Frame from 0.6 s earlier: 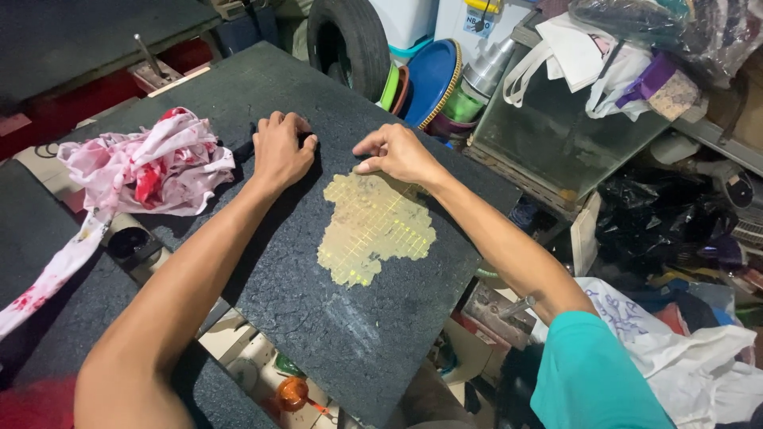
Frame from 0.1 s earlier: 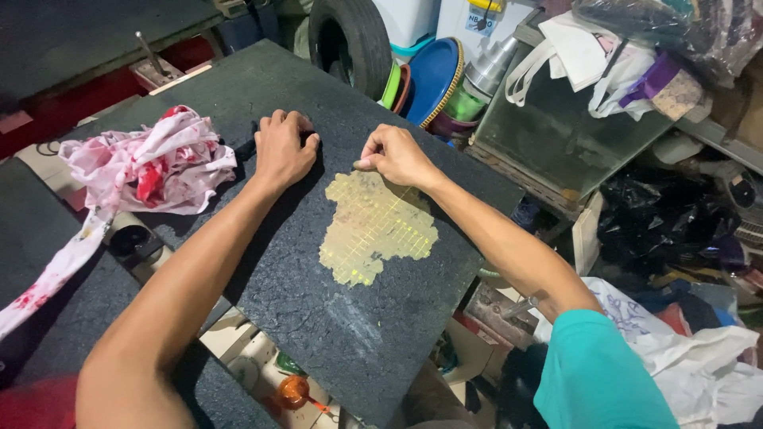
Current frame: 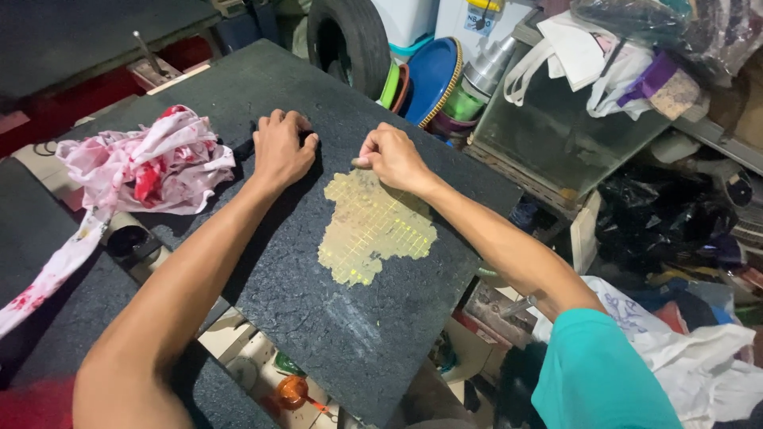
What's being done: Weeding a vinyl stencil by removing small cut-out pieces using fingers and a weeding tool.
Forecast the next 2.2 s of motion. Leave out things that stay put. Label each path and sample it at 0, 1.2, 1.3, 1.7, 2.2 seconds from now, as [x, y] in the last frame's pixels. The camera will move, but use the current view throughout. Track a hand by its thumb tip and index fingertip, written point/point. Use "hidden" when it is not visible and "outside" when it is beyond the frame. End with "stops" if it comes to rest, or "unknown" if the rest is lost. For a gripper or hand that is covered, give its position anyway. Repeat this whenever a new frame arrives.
small yellowish vinyl scrap: [356, 163] [393, 113] [398, 115] [387, 119] [386, 116]
left hand: [315, 139]/[306, 133] [353, 167]/[348, 168] [354, 164]/[350, 159] [348, 162]/[341, 158] [359, 170]/[353, 163]
right hand: [359, 162]/[364, 161] [394, 110]/[395, 114] [399, 111]/[399, 104] [391, 118]/[390, 131] [386, 116]/[386, 134]

